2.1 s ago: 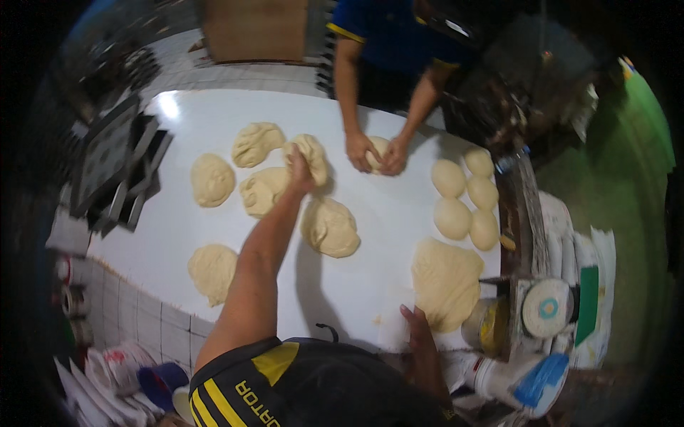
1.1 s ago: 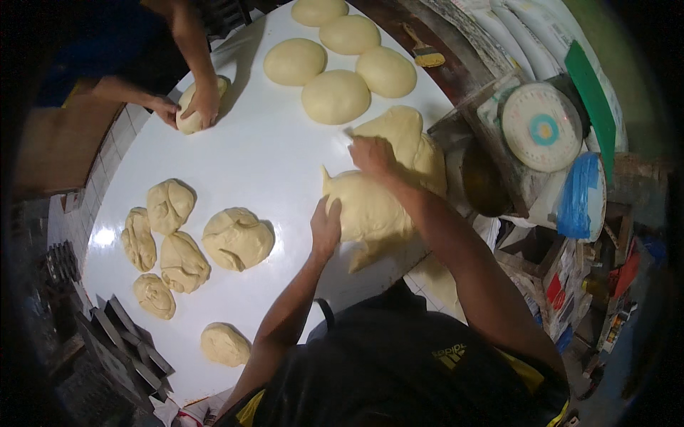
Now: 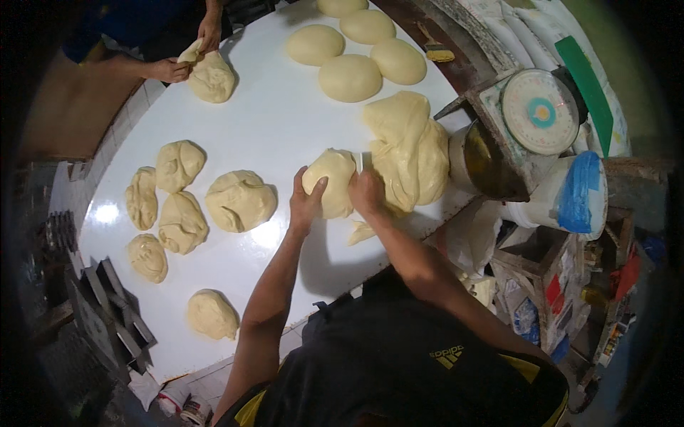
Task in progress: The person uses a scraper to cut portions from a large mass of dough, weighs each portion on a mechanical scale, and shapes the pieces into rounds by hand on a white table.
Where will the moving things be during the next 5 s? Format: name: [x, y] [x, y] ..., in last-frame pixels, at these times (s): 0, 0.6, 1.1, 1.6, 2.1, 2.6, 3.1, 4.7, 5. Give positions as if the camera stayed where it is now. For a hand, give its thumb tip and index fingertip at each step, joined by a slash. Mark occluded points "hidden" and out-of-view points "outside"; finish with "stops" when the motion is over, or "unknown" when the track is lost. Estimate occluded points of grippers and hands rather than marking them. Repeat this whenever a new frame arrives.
white dough scraper: [360, 163] [431, 181] [461, 204] [411, 247] [403, 223] [357, 216] [433, 213] [396, 223] [610, 147]
large dough mass: [406, 149] [406, 149] [406, 149] [406, 149] [401, 160] [418, 169] [418, 169] [406, 154] [396, 160]
dough portion: [330, 183] [502, 46] [601, 80] [596, 73] stops
left hand: [321, 177]/[309, 169] outside/[461, 11] [583, 42]/[558, 7] [317, 263]/[309, 242] [363, 228]/[359, 217] [324, 212]/[320, 199] [601, 95]/[602, 73] [325, 251]/[327, 252] [574, 124]/[531, 50]
right hand: [351, 172]/[360, 177] [439, 170]/[428, 167] [466, 201]/[454, 198] [418, 238]/[411, 234] [400, 220]/[401, 215] [358, 223]/[367, 202] [440, 209]/[432, 204] [399, 219]/[400, 209] [621, 145]/[614, 141]

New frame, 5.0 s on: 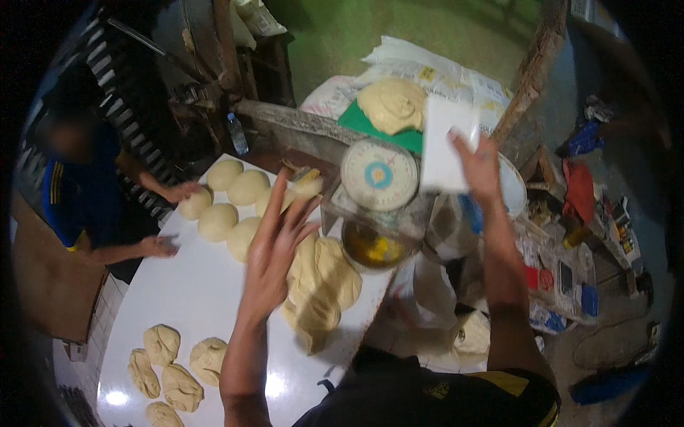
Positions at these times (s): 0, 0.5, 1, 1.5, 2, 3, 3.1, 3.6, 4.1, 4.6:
white dough scraper: [449, 144] [416, 64] [326, 264] [353, 337] [388, 323] [297, 304] [287, 317] [323, 337] [304, 329] [310, 361]
large dough mass: [321, 286] [321, 286] [321, 286] [321, 286] [315, 284] [320, 315] [321, 306] stops
dough portion: [392, 106] [387, 97] [215, 381] [229, 411] stops
dough portion: hidden hidden hidden hidden hidden hidden [303, 366] [305, 385] [296, 400] [281, 398]
left hand: [290, 230]/[283, 178] [339, 103]/[369, 92] [206, 396]/[202, 383] [254, 313]/[226, 295] [299, 250]/[292, 245] [300, 321]/[296, 319] [296, 338]/[298, 337] [305, 357]/[282, 343] [288, 383]/[281, 375] [279, 385]/[276, 373]
right hand: [453, 134]/[452, 135] [416, 79]/[407, 75] [322, 266]/[316, 255] [348, 334]/[349, 331] [386, 317]/[385, 316] [304, 312]/[305, 304] [297, 320]/[297, 315] [318, 336]/[322, 324] [297, 326]/[304, 315] [301, 363]/[305, 354]

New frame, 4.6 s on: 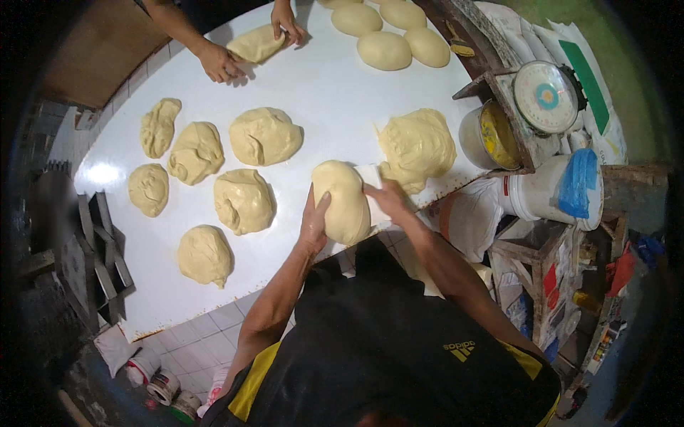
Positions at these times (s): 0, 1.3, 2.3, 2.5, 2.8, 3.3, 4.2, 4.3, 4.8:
white dough scraper: [371, 190] [456, 194] [590, 72] [578, 60] [594, 126] [418, 213] [620, 135] [608, 127] [591, 116]
dough portion: [341, 201] [600, 82] [600, 82] [600, 82] [600, 82] [600, 82] [600, 82] [600, 86] [509, 38]
small dough strip: hidden hidden hidden [580, 81] [476, 108] hidden hidden hidden hidden
left hand: [328, 192]/[326, 181] [579, 12]/outside [578, 78]/[579, 68] [573, 76]/[575, 72] [465, 109]/[465, 97] [333, 173]/[327, 152] [583, 46]/[572, 50] [588, 50]/[577, 56] [490, 18]/[513, 15]
right hand: [363, 185]/[368, 181] [465, 190]/[459, 185] [592, 68]/[594, 64] [584, 69]/[586, 65] [594, 137]/[596, 135] [422, 219]/[425, 207] [625, 132]/[624, 135] [615, 121]/[615, 126] [603, 105]/[592, 92]

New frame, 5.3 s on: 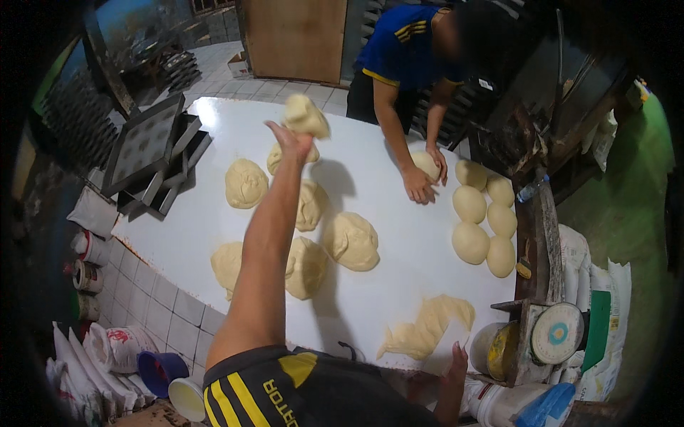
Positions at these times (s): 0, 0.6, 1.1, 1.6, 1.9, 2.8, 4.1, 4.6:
white dough scraper: [447, 347] [408, 363] [474, 326] [458, 324] [447, 315] [425, 312] [459, 378] [438, 378]
large dough mass: [430, 326] [430, 326] [427, 332] [411, 331] [435, 333] stops
dough portion: [306, 115] [297, 135] stops
dough portion: hidden hidden hidden hidden [404, 334] [363, 314] [608, 338] [604, 335]
left hand: [265, 121]/[293, 108] [445, 249]/[446, 241] [455, 323]/[462, 310] [394, 302]/[392, 285] [424, 321]/[429, 307] [362, 308]/[353, 300] [622, 307]/[616, 318] [541, 298]/[539, 291]
right hand: [459, 347]/[454, 341] [414, 361]/[413, 357] [469, 330]/[470, 334] [465, 320]/[462, 321] [436, 321]/[439, 324] [431, 306]/[426, 308] [465, 378]/[462, 374] [446, 377]/[442, 371]

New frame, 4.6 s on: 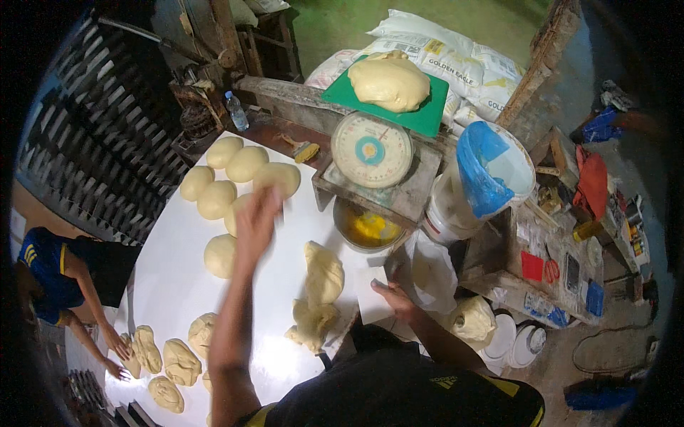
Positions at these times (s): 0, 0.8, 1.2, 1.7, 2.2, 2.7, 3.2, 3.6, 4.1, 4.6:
white dough scraper: [373, 294] [365, 346] [347, 347] [295, 338] [320, 317] [342, 311] [345, 323] [363, 304] [345, 306] [288, 329]
large dough mass: [318, 294] [318, 294] [311, 306] [312, 295] [312, 295] [312, 295] [315, 295] [315, 283] [312, 289] [312, 292]
left hand: [276, 193]/[277, 186] [318, 360]/[304, 356] [312, 351]/[307, 347] [264, 357]/[259, 348] [382, 99]/[370, 66] [281, 334]/[264, 320] [308, 346]/[304, 333] [297, 271]/[283, 252] [312, 323]/[299, 315] [292, 350]/[292, 348]
right hand: [373, 287]/[368, 286] [360, 343]/[363, 336] [341, 345]/[343, 338] [295, 342]/[300, 322] [318, 317]/[322, 305] [339, 305]/[338, 300] [343, 319]/[344, 308] [359, 295]/[365, 283] [342, 303]/[345, 296] [294, 337]/[296, 326]

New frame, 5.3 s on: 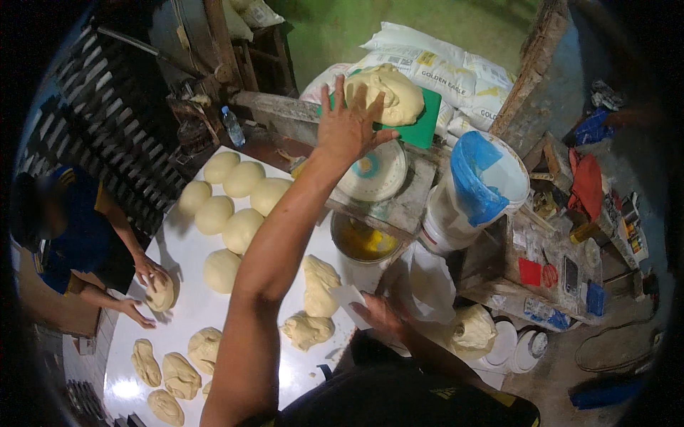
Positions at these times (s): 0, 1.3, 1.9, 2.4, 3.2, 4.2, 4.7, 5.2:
white dough scraper: [353, 305] [366, 310] [324, 326] [316, 305] [341, 281] [334, 288] stops
large dough mass: [315, 302] [315, 302] [299, 316] [298, 324] [318, 300] [339, 258] stops
dough portion: [387, 95] [387, 95] [387, 95] [387, 95] [387, 95] [396, 102] [254, 172] [302, 372]
left hand: [394, 132]/[380, 92] [303, 335]/[284, 319] [300, 325]/[286, 319] [287, 312]/[285, 302] [322, 324]/[313, 312] [353, 128]/[335, 114] [196, 218]/[216, 185] [277, 372]/[280, 375]
right hand: [353, 304]/[353, 296] [362, 305]/[367, 301] [324, 324]/[329, 320] [314, 300]/[319, 297] [340, 271]/[345, 270] [394, 77]/[404, 75] [289, 213]/[257, 135] [315, 370]/[307, 349]

